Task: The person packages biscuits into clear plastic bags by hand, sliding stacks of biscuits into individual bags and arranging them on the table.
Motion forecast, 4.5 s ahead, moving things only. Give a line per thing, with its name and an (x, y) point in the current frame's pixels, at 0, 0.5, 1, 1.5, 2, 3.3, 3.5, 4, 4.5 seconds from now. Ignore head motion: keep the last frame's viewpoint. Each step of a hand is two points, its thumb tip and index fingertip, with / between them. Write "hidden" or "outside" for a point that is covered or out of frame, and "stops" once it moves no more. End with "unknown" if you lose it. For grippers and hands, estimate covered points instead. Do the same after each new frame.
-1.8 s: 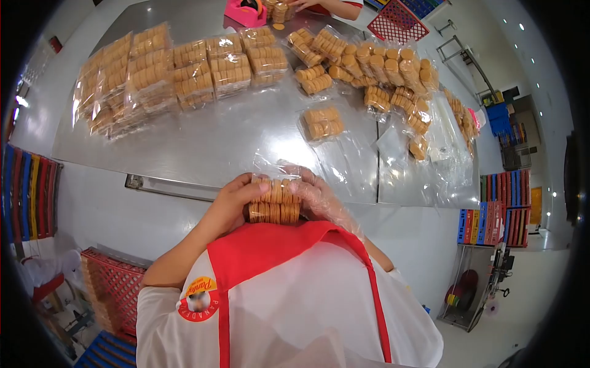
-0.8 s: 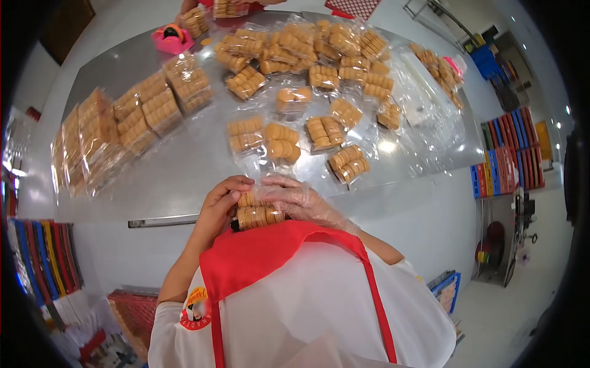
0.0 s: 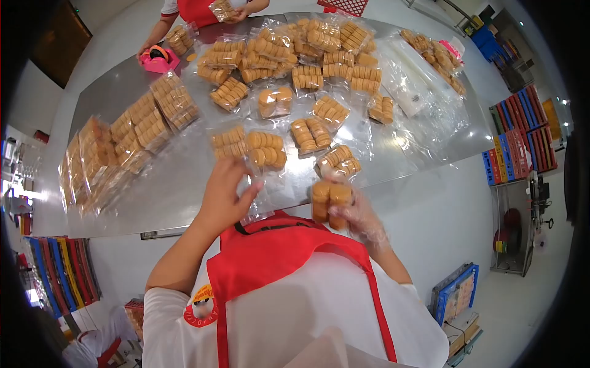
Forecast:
large clear plastic bag of biscuit packs: (234, 155) (234, 161) (238, 154) (239, 166) (220, 194) (204, 158) (211, 151) stops
small clear pack of biscuits: (331, 202) (305, 160) (314, 185) (260, 225) (224, 212) (201, 142) (206, 133) stops
left hand: (259, 186)/(252, 168) (254, 227)/(260, 221) (237, 188)/(256, 165) (230, 216)/(259, 190) (245, 255)/(263, 240) (234, 231)/(247, 205) (186, 174)/(172, 156) (194, 162)/(183, 147) (279, 189)/(284, 181)
right hand: (332, 210)/(329, 178) (310, 163)/(306, 133) (316, 215)/(327, 144) (247, 239)/(254, 196) (232, 220)/(235, 205) (210, 161)/(209, 162) (208, 185)/(206, 177) (236, 223)/(232, 216) (322, 212)/(327, 203)

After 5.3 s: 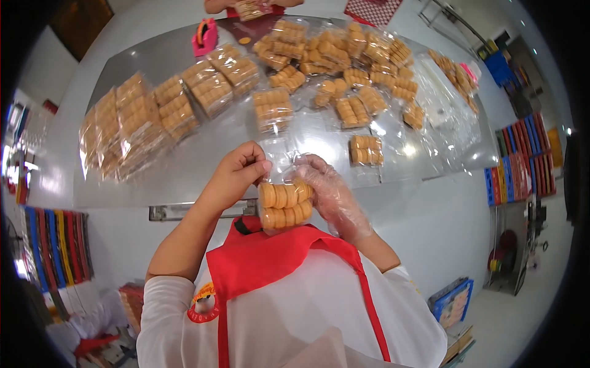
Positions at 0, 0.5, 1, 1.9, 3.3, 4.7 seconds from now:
small clear pack of biscuits: (285, 204) (259, 214) (265, 219) (271, 214) (271, 222) (362, 200)
left hand: (267, 165)/(263, 166) (238, 184)/(235, 191) (245, 190)/(244, 194) (252, 188)/(252, 181) (256, 223)/(265, 204) (289, 186)/(300, 174)
right hand: (301, 168)/(297, 163) (264, 177)/(263, 181) (278, 180)/(272, 185) (286, 175)/(282, 179) (288, 211)/(276, 203) (370, 213)/(368, 173)

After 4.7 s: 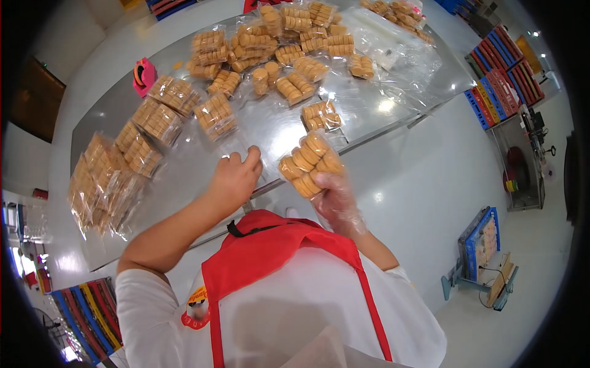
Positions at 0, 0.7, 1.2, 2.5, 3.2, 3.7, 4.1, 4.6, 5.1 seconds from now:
large clear plastic bag of biscuit packs: (224, 132) (235, 127) (253, 139) (229, 127) stops
small clear pack of biscuits: (216, 116) (225, 120) (237, 129) (220, 108) stops
small clear pack of biscuits: (311, 166) (289, 161) (266, 146) (233, 141) stops
small clear pack of biscuits: (295, 87) (295, 87) (295, 87) (295, 87) (286, 84) (284, 78) (248, 155) (248, 205) (246, 205)
left hand: (247, 179)/(254, 164) (270, 155)/(289, 129) (298, 173)/(310, 147) (252, 195)/(254, 187) (283, 213)/(288, 210) (258, 205)/(265, 197) (231, 149)/(226, 121) (214, 182)/(215, 181) (214, 187)/(218, 180)
right hand: (319, 175)/(311, 137) (277, 168)/(284, 133) (275, 166)/(268, 155) (260, 191)/(249, 179) (278, 100)/(292, 69) (282, 90)/(284, 84) (242, 107)/(243, 110) (233, 168)/(232, 171) (233, 168)/(232, 171)

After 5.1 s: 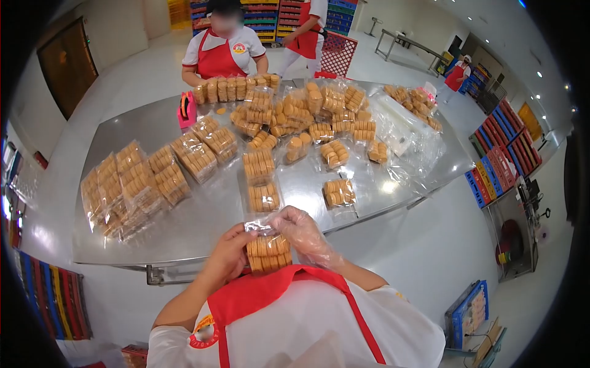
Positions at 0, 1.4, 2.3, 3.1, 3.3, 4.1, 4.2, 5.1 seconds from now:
large clear plastic bag of biscuit packs: (262, 183) (262, 183) (262, 183) (262, 183) (262, 184) (278, 195) (278, 194) (264, 182)
small clear pack of biscuits: (259, 165) (259, 165) (259, 165) (259, 165) (259, 165) (266, 178) (265, 178) (256, 167)
small clear pack of biscuits: (264, 197) (264, 197) (264, 197) (264, 197) (264, 197) (280, 201) (279, 200) (271, 193)
small clear pack of biscuits: (269, 254) (277, 268) (259, 258) (294, 255) (284, 248) (293, 207) (292, 207) (279, 200)
left hand: (255, 232)/(258, 227) (257, 262)/(268, 254) (256, 239)/(260, 239) (268, 232)/(273, 222) (270, 230)/(280, 218) (306, 236)/(314, 223) (305, 236)/(314, 222) (283, 222)/(295, 202)
right hand: (274, 220)/(272, 223) (292, 252)/(278, 253) (254, 276)/(248, 224) (300, 250)/(287, 246) (290, 242)/(277, 235) (307, 217)/(297, 207) (305, 219)/(295, 210) (283, 212)/(279, 207)

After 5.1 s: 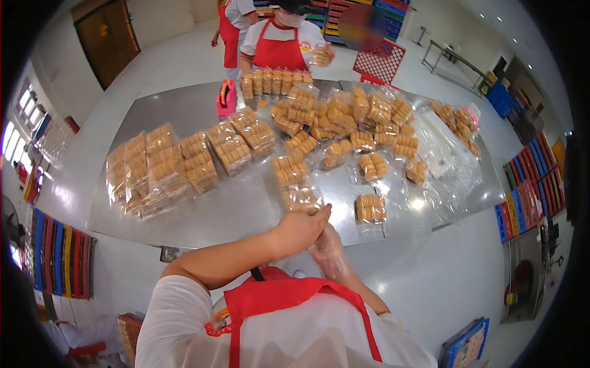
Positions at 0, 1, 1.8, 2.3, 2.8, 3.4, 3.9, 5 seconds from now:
large clear plastic bag of biscuit packs: (297, 186) (297, 181) (295, 186) (295, 186) (295, 186) (295, 186) (300, 186) (318, 202)
small clear pack of biscuits: (290, 168) (297, 166) (297, 166) (297, 166) (297, 166) (297, 166) (297, 166) (311, 185)
small clear pack of biscuits: (301, 198) (306, 198) (300, 199) (300, 199) (300, 199) (300, 199) (300, 199) (322, 213)
small clear pack of biscuits: (309, 208) (341, 261) (267, 263) (263, 268) (266, 263) (299, 230) (334, 264) (332, 219)
left hand: (310, 232)/(325, 213) (296, 199)/(293, 182) (250, 240)/(250, 243) (244, 248)/(244, 247) (249, 246)/(260, 246) (282, 219)/(295, 228) (318, 247)/(320, 237) (340, 251)/(355, 234)
right hand: (311, 222)/(308, 215) (351, 262)/(342, 248) (273, 234)/(271, 240) (268, 238)/(263, 242) (275, 249)/(271, 248) (328, 242)/(307, 208) (345, 266)/(333, 253) (339, 225)/(347, 216)

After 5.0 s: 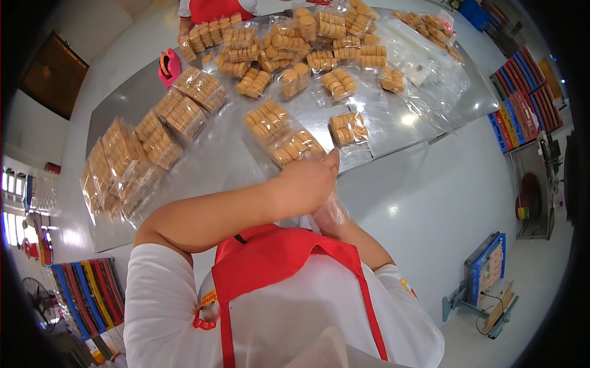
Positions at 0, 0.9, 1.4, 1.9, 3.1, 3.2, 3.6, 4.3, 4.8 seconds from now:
large clear plastic bag of biscuit packs: (284, 137) (248, 127) (241, 161) (239, 191) (238, 161) (242, 160) (249, 154) (208, 116) (143, 119)
small clear pack of biscuits: (268, 121) (249, 165) (237, 195) (243, 230) (206, 151) (209, 151) (220, 146) (187, 108) (135, 110)
small clear pack of biscuits: (289, 147) hidden hidden (233, 175) (252, 165) (257, 165) (266, 159) (222, 128) (148, 127)
small clear pack of biscuits: (299, 151) (250, 156) (203, 161) (204, 181) (237, 167) (244, 167) (256, 159) (203, 129) (132, 130)
left hand: (317, 185)/(330, 161) (279, 149)/(300, 115) (182, 177)/(229, 126) (181, 179)/(225, 151) (226, 187)/(237, 140) (232, 185)/(249, 144) (239, 172)/(261, 137) (208, 226)/(188, 200) (200, 242)/(187, 223)
right hand: (308, 156)/(317, 143) (262, 174)/(257, 161) (148, 112)/(198, 110) (129, 138)/(172, 134) (271, 156)/(271, 159) (271, 155)/(269, 158) (277, 148)/(274, 155) (241, 108)/(237, 120) (139, 135)/(139, 134)

